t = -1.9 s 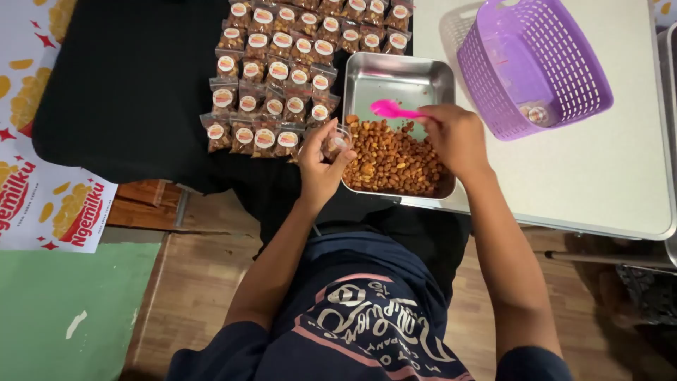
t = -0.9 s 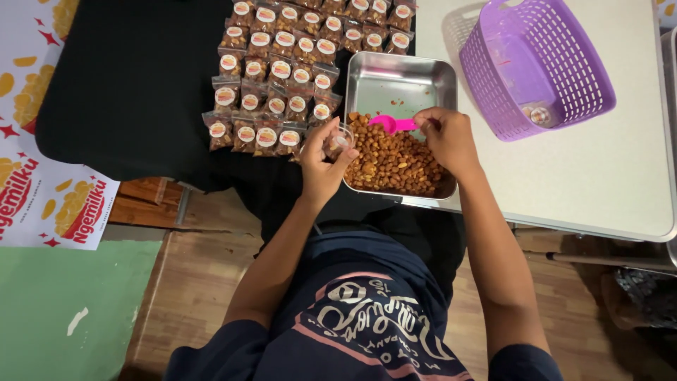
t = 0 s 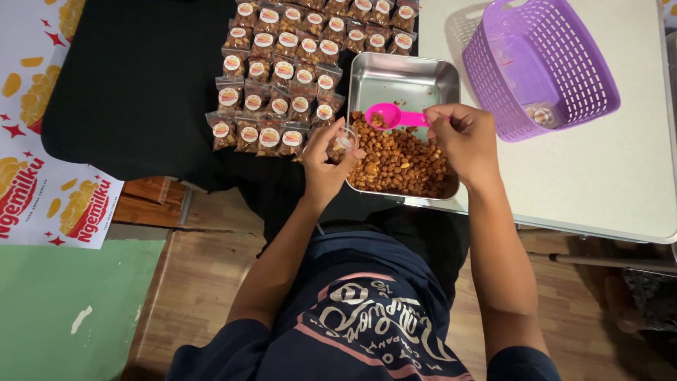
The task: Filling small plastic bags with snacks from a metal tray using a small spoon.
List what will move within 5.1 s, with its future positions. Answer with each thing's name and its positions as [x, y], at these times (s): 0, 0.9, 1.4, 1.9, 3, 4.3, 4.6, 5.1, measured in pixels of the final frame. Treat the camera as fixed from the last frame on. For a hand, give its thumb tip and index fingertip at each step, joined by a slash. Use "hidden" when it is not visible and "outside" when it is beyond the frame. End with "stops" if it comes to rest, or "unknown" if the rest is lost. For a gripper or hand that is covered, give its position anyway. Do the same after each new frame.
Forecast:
pink plastic measuring spoon: [395, 116] [364, 132] [389, 118] [402, 125] [392, 123] [375, 128] [366, 135] [390, 130]
left hand: [364, 150]/[342, 119] [366, 151]/[343, 121] [359, 149]/[340, 121] [359, 148]/[346, 121] [359, 147]/[338, 118] [362, 149]/[343, 125] [362, 149]/[342, 125] [350, 145]/[338, 126]
right hand: [432, 117]/[424, 116] [381, 152]/[379, 152] [422, 146]/[411, 145] [425, 133]/[421, 131] [423, 126]/[416, 123] [411, 120]/[408, 119] [373, 143]/[374, 133] [416, 136]/[415, 135]

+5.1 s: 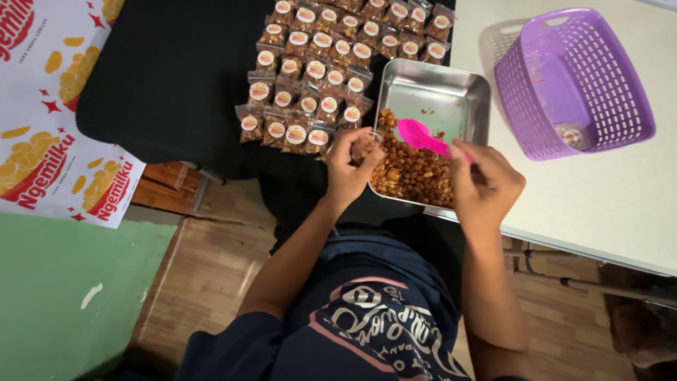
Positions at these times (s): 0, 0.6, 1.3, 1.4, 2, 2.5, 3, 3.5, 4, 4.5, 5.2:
pink plastic measuring spoon: [425, 139] [431, 138] [411, 123] [409, 125] [414, 128] [417, 127] [414, 129] [402, 132] [402, 130] [429, 115] [402, 124]
left hand: [379, 149]/[368, 129] [364, 157]/[360, 126] [379, 152]/[363, 121] [379, 151]/[364, 121] [385, 156]/[362, 122] [383, 152]/[364, 124] stops
right hand: [452, 146]/[450, 145] [450, 140]/[449, 138] [440, 121]/[434, 120] [441, 123]/[434, 123] [443, 125]/[438, 124] [449, 121]/[444, 121] [458, 121]/[454, 117] [432, 129]/[429, 129] [419, 148]/[418, 150] [450, 115]/[448, 116] [433, 121]/[428, 120]

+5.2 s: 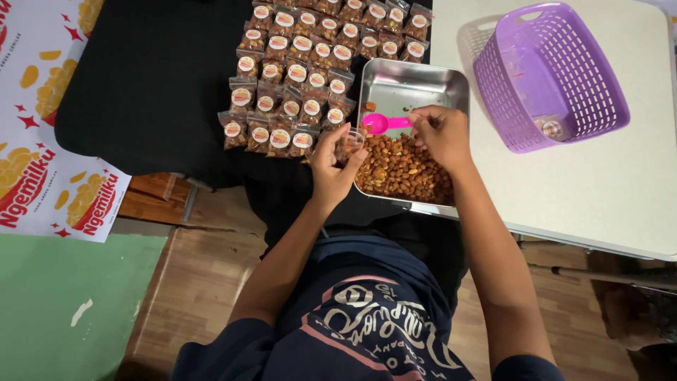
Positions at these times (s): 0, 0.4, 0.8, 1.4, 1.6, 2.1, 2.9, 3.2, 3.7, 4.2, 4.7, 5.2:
pink plastic measuring spoon: [384, 123] [383, 127] [387, 126] [399, 121] [389, 126] [368, 134] [413, 129] [398, 130] [388, 130] [389, 129] [400, 122] [385, 136]
right hand: [414, 119]/[410, 118] [409, 113]/[404, 113] [417, 119]/[412, 118] [442, 113]/[436, 112] [434, 117]/[427, 113] [406, 138]/[390, 139] [436, 125]/[436, 127] [426, 127]/[422, 128] [417, 133]/[412, 130] [419, 131]/[415, 127] [437, 124]/[434, 122] [412, 140]/[409, 137]

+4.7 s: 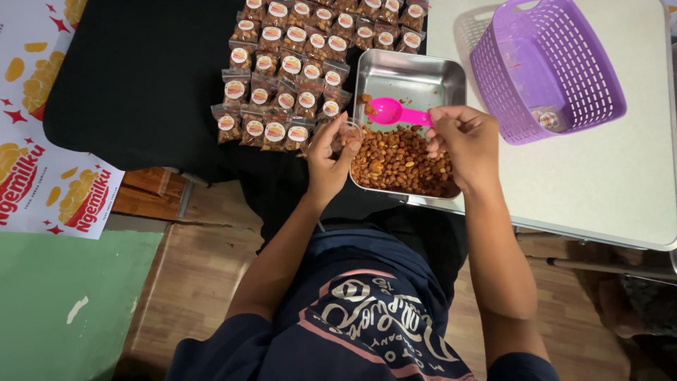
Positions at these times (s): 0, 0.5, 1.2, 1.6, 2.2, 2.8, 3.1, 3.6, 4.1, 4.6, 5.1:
pink plastic measuring spoon: [398, 113] [383, 128] [437, 130] [443, 137] [429, 134] [435, 138] stops
small clear zip bag with snacks: [347, 137] [347, 138] [335, 139] [365, 138] [387, 147] [397, 157] stops
left hand: [358, 141]/[345, 112] [359, 142]/[344, 113] [352, 138]/[336, 135] [366, 134]/[372, 114] [398, 139]/[409, 134] [402, 145]/[409, 145] [404, 147]/[412, 146] [401, 142]/[413, 156] [407, 155]/[407, 150] [401, 150]/[406, 151] [402, 150]/[405, 143]
right hand: [435, 116]/[432, 113] [410, 132]/[407, 128] [460, 133]/[459, 130] [475, 134]/[473, 138] [456, 132]/[466, 143] [389, 157]/[397, 143] [395, 154]/[398, 144] [399, 154]/[402, 147] [405, 152]/[406, 154] [398, 158]/[402, 153] [404, 155]/[406, 152]

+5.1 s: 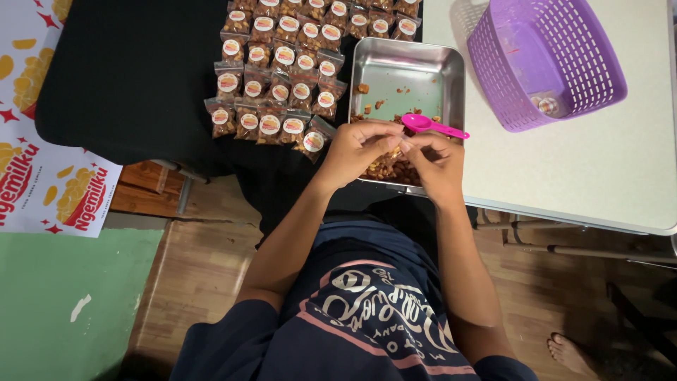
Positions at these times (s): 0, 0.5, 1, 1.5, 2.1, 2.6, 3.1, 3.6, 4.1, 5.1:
left hand: [398, 139]/[402, 131] [396, 138]/[400, 137] [399, 140]/[401, 139] [399, 139]/[405, 136] [407, 163]/[404, 124] [406, 163]/[406, 126] [408, 165]/[406, 132] [408, 170]/[405, 136] [407, 170]/[405, 138] [406, 150]/[417, 144]

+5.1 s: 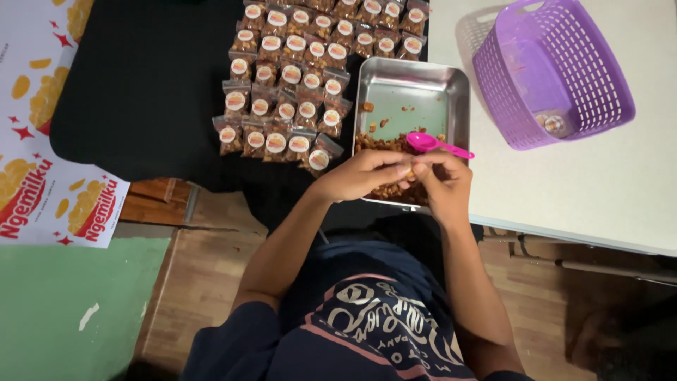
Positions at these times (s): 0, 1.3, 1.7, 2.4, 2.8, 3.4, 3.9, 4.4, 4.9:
small clear zip bag with snacks: [406, 173] outside outside outside stops
empty clear zip bag with round label: hidden hidden hidden hidden hidden hidden hidden [534, 107] [487, 134]
left hand: [411, 170]/[422, 163] outside outside [412, 75]/[419, 75] [367, 135]/[392, 109] [365, 132]/[392, 112] [366, 131]/[390, 112] [369, 129]/[390, 110] [415, 128]/[413, 115]
right hand: [413, 163]/[414, 160] [407, 149]/[406, 142] [406, 151]/[404, 145] [412, 155]/[411, 150] [537, 105]/[540, 95] [543, 113]/[556, 114] [542, 111]/[552, 119] [556, 112]/[550, 120] [483, 118]/[479, 123]

